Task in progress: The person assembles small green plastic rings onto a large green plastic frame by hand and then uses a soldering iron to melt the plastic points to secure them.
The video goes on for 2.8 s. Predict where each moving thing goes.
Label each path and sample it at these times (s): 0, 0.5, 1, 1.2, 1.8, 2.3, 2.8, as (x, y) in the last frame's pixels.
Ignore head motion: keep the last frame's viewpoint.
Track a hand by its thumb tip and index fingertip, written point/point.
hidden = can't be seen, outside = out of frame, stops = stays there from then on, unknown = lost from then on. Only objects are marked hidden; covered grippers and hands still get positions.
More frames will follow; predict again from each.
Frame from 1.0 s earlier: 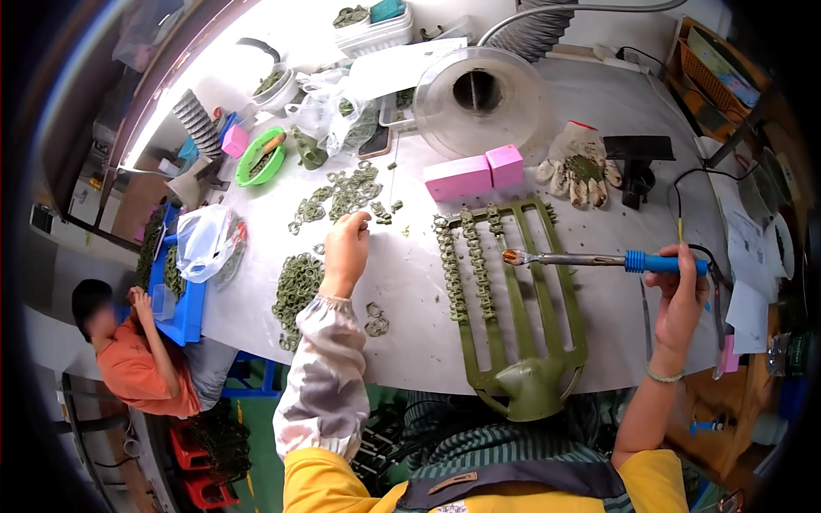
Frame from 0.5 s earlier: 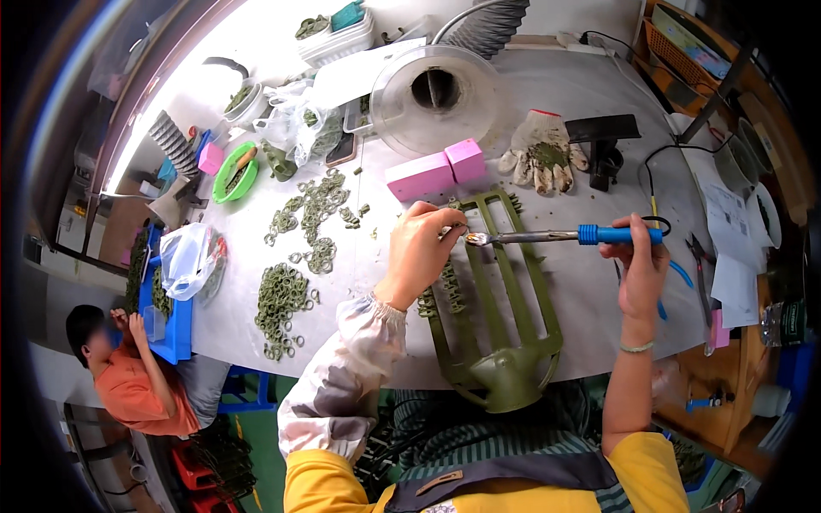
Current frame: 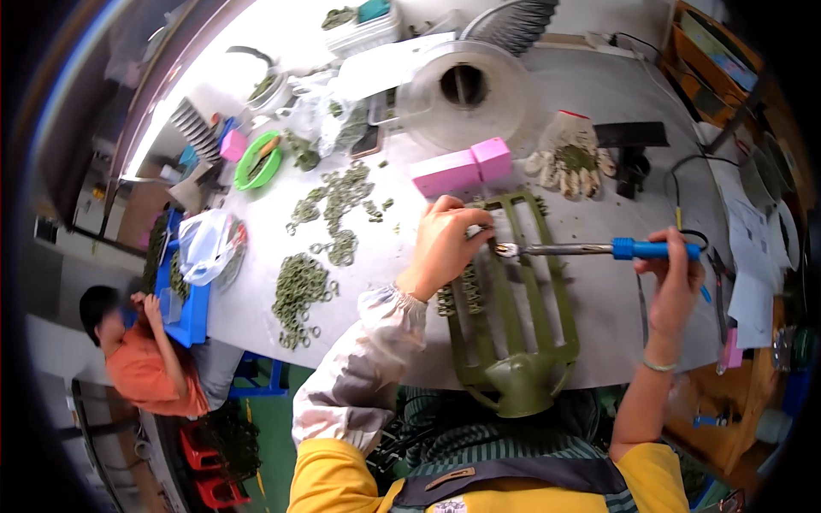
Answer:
blue-handled soldering iron: (598, 250) (606, 258) (611, 258) (610, 258) (614, 260) (600, 253) (582, 245)
bunch of green plastic rings: (341, 248) (351, 246) (372, 262) stops
small green plastic ring: hidden hidden hidden hidden (373, 240) (487, 237) (491, 243)
left hand: (487, 231)/(488, 217) (355, 256)/(356, 236) (359, 258)/(360, 243) (357, 258)/(357, 248) (378, 244)/(375, 233) (481, 243)/(484, 232) (489, 242)/(493, 236)
right hand: (673, 233)/(657, 239) (692, 243)/(672, 248) (699, 246)/(678, 251) (701, 245)/(679, 251) (703, 248)/(682, 254) (676, 238)/(658, 245) (655, 230)/(635, 237)

